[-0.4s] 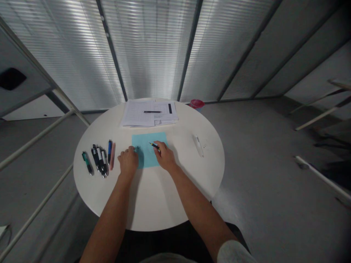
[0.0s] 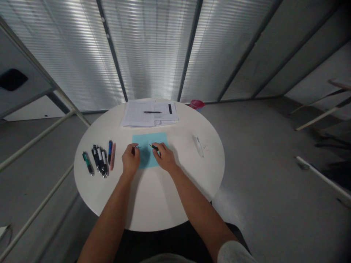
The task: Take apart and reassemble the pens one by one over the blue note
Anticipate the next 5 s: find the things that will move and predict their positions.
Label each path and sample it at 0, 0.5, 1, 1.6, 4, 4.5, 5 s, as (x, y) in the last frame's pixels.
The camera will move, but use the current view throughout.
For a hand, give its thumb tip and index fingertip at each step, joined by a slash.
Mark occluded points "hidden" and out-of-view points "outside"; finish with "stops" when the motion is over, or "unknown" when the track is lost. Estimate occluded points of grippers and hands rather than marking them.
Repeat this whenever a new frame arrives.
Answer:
yellow and black pen: (155, 148) (155, 154) (156, 151) (156, 148) (168, 142) (163, 144) (161, 147)
left hand: (136, 148)/(138, 145) (147, 150)/(148, 147) (149, 150)/(150, 149) (145, 154)/(146, 149) (98, 150)/(103, 149) (132, 148)/(132, 145) (142, 150)/(142, 147)
right hand: (154, 150)/(152, 145) (151, 154)/(149, 151) (153, 152)/(151, 149) (156, 149)/(154, 148) (166, 144)/(166, 139) (162, 145)/(160, 141) (159, 147)/(156, 144)

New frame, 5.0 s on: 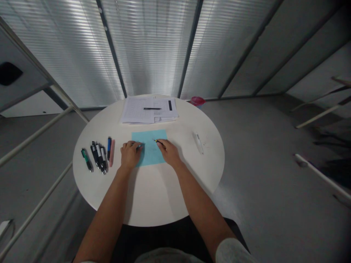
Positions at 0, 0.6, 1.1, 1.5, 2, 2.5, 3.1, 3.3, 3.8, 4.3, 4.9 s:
yellow and black pen: (161, 144) (159, 145) (158, 147) (157, 146) (157, 147) (157, 148) (156, 148) (156, 149) (155, 149) (155, 148) (157, 146)
left hand: (142, 147)/(142, 144) (141, 145)/(142, 144) (135, 140)/(134, 138) (142, 143)/(143, 141) (144, 144)/(145, 142) (145, 144)/(145, 143) (145, 145)/(146, 143) (147, 146)/(147, 145) (148, 147)/(149, 146) (149, 148)/(148, 147) (133, 147)/(133, 141)
right hand: (159, 144)/(156, 140) (156, 146)/(154, 143) (155, 146)/(152, 144) (154, 146)/(151, 143) (154, 147)/(151, 143) (153, 147)/(150, 144) (152, 148)/(150, 145) (153, 148)/(151, 145) (151, 150)/(150, 146) (152, 149)/(150, 146) (154, 147)/(153, 144)

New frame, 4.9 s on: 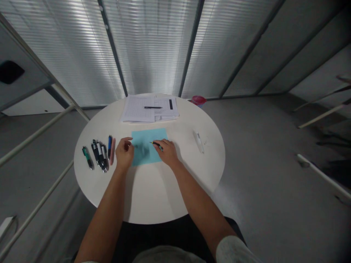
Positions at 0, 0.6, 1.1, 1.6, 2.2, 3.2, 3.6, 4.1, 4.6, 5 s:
yellow and black pen: (157, 145) (156, 145) (155, 145) (155, 145) (155, 148) (155, 147) (156, 147) (153, 145) (151, 145) (150, 144)
left hand: (134, 145)/(134, 140) (139, 145)/(140, 144) (147, 144)/(145, 142) (149, 145)/(147, 144) (151, 147)/(149, 147) (149, 146)/(148, 147) (147, 145)/(145, 143) (142, 142)/(139, 140) (141, 141)/(137, 139) (139, 141)/(136, 139)

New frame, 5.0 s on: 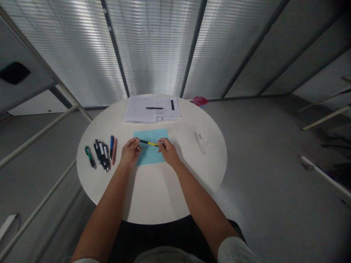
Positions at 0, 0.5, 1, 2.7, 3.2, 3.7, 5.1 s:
yellow and black pen: (151, 144) (151, 143) (160, 141) (170, 147) (164, 149) (166, 147) (178, 136)
left hand: (140, 141)/(137, 139) (140, 141)/(137, 139) (149, 146)/(147, 145) (144, 144)/(145, 143) stops
right hand: (158, 144)/(157, 142) (159, 142)/(160, 141) (173, 133)/(167, 137) (164, 144)/(161, 146) (157, 148)/(156, 154) (162, 145)/(160, 151) (177, 143)/(177, 130)

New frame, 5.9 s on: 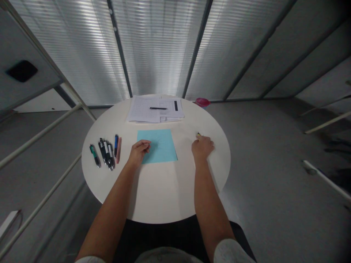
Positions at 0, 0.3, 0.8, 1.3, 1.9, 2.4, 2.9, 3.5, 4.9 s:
pink pen: (119, 150) (119, 150) (119, 150) (124, 145) (125, 144) (162, 146) (161, 139) (160, 140) (159, 143)
left hand: (149, 145)/(150, 143) (150, 145)/(151, 143) (140, 145)/(142, 144) (139, 146)/(140, 145) (133, 146)/(132, 139) (155, 149)/(161, 147) (149, 144)/(147, 138) (148, 142)/(146, 140) (145, 140)/(145, 144)
right hand: (198, 141)/(196, 137) (176, 142)/(172, 140) (173, 144)/(169, 143) (173, 144)/(169, 143) (173, 144)/(169, 143) (167, 142)/(165, 143) (173, 137)/(172, 139) (173, 137)/(172, 139) (170, 139)/(169, 140)

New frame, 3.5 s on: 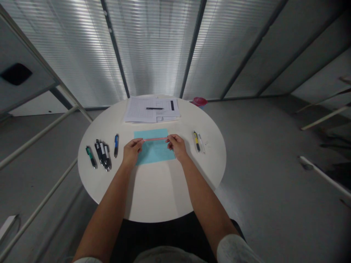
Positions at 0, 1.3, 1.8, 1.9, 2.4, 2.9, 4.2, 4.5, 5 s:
pink pen: (156, 140) (155, 142) (155, 142) (154, 141) (154, 140) (154, 140) (161, 136) stops
right hand: (169, 136)/(168, 138) (166, 138)/(165, 139) (165, 141)/(166, 137) (166, 138)/(164, 139) (167, 138)/(165, 141) (167, 137)/(165, 140) (172, 134)/(173, 135) (173, 132)/(175, 134) (173, 133)/(172, 132)

